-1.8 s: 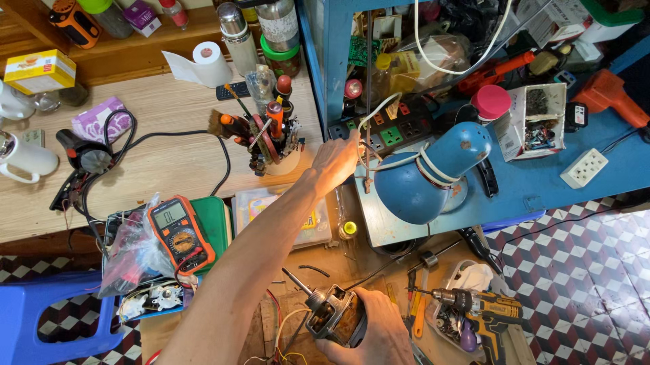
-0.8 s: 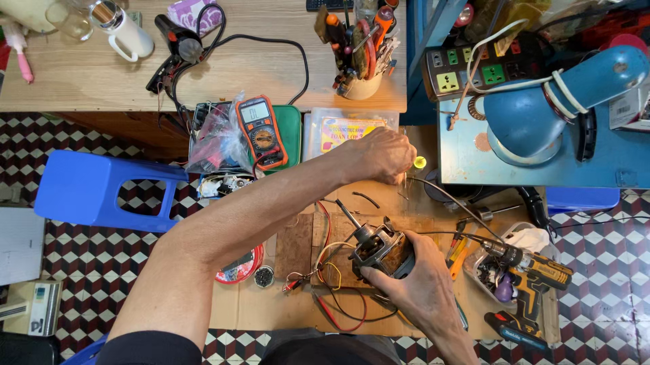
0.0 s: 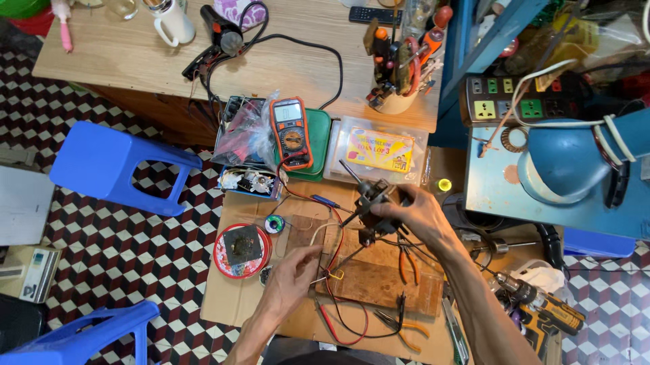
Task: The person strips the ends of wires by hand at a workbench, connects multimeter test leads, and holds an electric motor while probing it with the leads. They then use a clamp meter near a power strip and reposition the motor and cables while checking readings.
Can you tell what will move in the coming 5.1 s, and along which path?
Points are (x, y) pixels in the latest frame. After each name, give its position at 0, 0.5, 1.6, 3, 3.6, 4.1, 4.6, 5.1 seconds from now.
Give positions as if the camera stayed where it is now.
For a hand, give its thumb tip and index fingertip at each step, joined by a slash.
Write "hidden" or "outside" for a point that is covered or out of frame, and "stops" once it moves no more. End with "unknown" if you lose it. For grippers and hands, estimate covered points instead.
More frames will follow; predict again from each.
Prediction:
small electric motor with shaft: (381, 207) (365, 164) (373, 166) (373, 166) (373, 166) (362, 167) (363, 168) (367, 171)
black cord with white plug: (401, 218) (386, 228) stops
left hand: (314, 263)/(317, 248) (308, 292)/(306, 275) (331, 291)/(329, 277) (372, 212)/(359, 203) (329, 181)/(330, 181) (339, 147)/(338, 155) (342, 149)/(341, 156) (337, 168)/(336, 177)
right hand: (380, 212)/(390, 197) (368, 159)/(370, 163) (414, 161)/(414, 150) (406, 348)/(407, 341) (390, 230)/(405, 213) (355, 188)/(380, 156) (358, 189)/(382, 153) (374, 191)/(373, 150)

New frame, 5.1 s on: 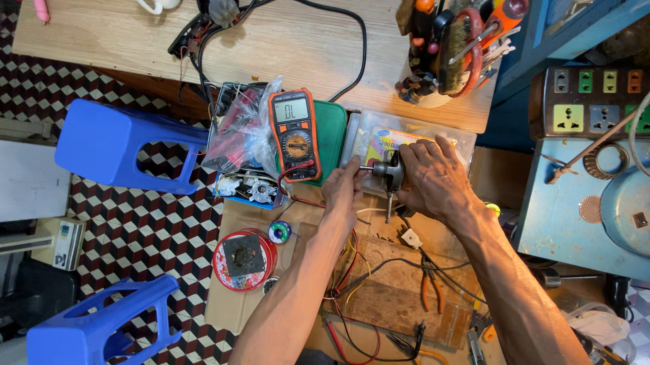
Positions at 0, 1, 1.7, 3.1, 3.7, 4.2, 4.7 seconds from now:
left hand: (357, 160)/(356, 169) (355, 188)/(362, 190) (356, 189)/(361, 191) (355, 191)/(360, 199) (350, 182)/(357, 208) (358, 189)/(362, 199) (369, 194)/(361, 185)
right hand: (401, 196)/(404, 144) (413, 188)/(402, 149) (412, 188)/(404, 150) (415, 197)/(404, 153) stops

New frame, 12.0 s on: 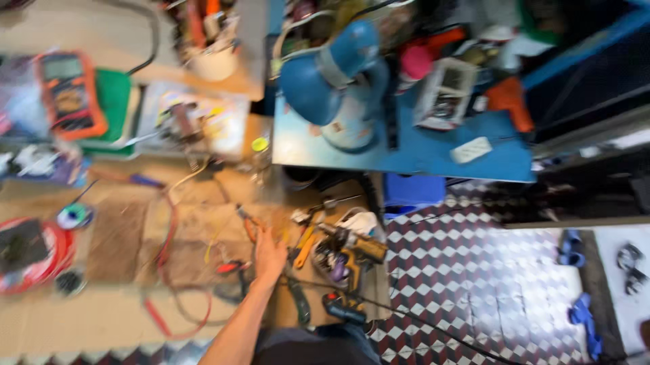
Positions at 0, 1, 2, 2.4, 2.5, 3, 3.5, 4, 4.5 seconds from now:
black cord with white plug: (447, 333) (468, 158) (456, 151) (456, 151) (456, 150) (399, 125) (390, 115) stops
white power strip: (471, 150) (471, 150) (455, 152) (451, 153) (451, 153) (457, 146) stops
blue clamp meter: hidden (487, 76) (487, 76) (487, 76) (487, 76) (487, 76) (487, 76) (487, 76) (431, 85)
left hand: (282, 235)/(269, 219) (443, 177)/(433, 152) (438, 169)/(432, 151) (438, 170)/(432, 151) (438, 170)/(431, 149) (407, 187)/(396, 180) (395, 203)/(389, 194) (420, 177)/(424, 189) (405, 180)/(397, 180)
right hand: outside (464, 159)/(463, 155) (448, 154)/(447, 152) (448, 153)/(447, 151) (448, 151)/(447, 150) (394, 136)/(396, 123) (408, 153)/(413, 134) (503, 116)/(494, 128) (434, 98)/(420, 76)

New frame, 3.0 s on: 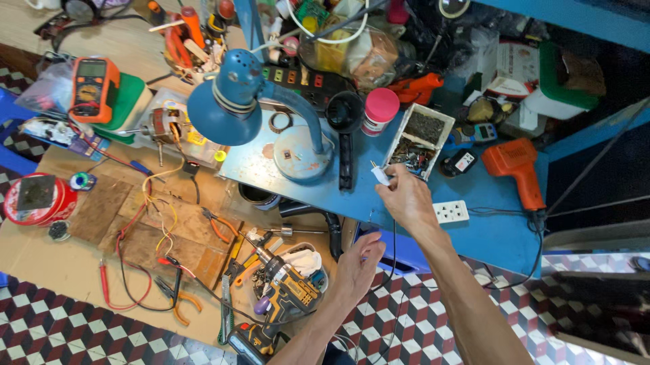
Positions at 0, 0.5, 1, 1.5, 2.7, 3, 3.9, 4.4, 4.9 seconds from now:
black cord with white plug: (381, 175) (374, 163) stops
white power strip: (448, 212) (448, 212) (448, 212) (448, 212) (448, 212) (448, 212) (430, 223) (435, 219) (452, 203)
blue clamp meter: (472, 134) (472, 134) (472, 134) (451, 139) (507, 279) (506, 286) (519, 275) (499, 252) (486, 242)
left hand: (381, 246)/(378, 236) (364, 261)/(365, 248) (393, 239)/(405, 255) (383, 238)/(383, 235) (480, 243)/(482, 249) (470, 245)/(477, 258) (469, 222)/(469, 214) (466, 213)/(462, 213) (478, 209)/(472, 206)
right hand: (379, 186)/(389, 172) (396, 208)/(409, 189) (521, 192)/(513, 205) (463, 154)/(451, 127) (515, 259)/(468, 254) (515, 263)/(468, 262) (499, 264)/(487, 273) (475, 247)/(475, 247) (484, 228)/(461, 230)

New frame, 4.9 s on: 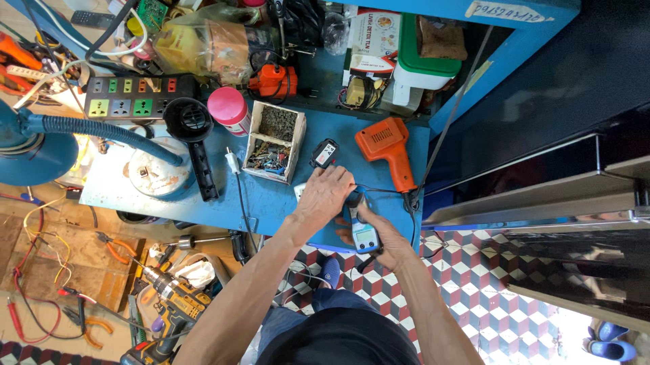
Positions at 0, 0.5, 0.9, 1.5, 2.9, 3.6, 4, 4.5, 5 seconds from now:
white power strip: (309, 191) (317, 186) (317, 186) (317, 186) (317, 186) (317, 186) (317, 186) (317, 186) (337, 175)
blue clamp meter: (361, 222) (367, 222) (368, 223) (363, 219) (366, 217) (365, 219) (370, 220) (391, 194) (393, 197)
left hand: (354, 188)/(348, 186) (354, 211)/(354, 204) (356, 217)/(363, 210) (367, 253)/(342, 227) (384, 250)/(348, 210) (365, 278)/(340, 231) (362, 279)/(354, 239) (332, 217)/(324, 191) (331, 187)/(318, 161)
right hand: (361, 207)/(349, 210) (382, 210)/(361, 216) (383, 210)/(362, 216) (379, 217)/(378, 209) (373, 218)/(383, 217) (408, 234)/(407, 230) (360, 244)/(394, 218) (393, 218)/(415, 189) (393, 223)/(421, 194)

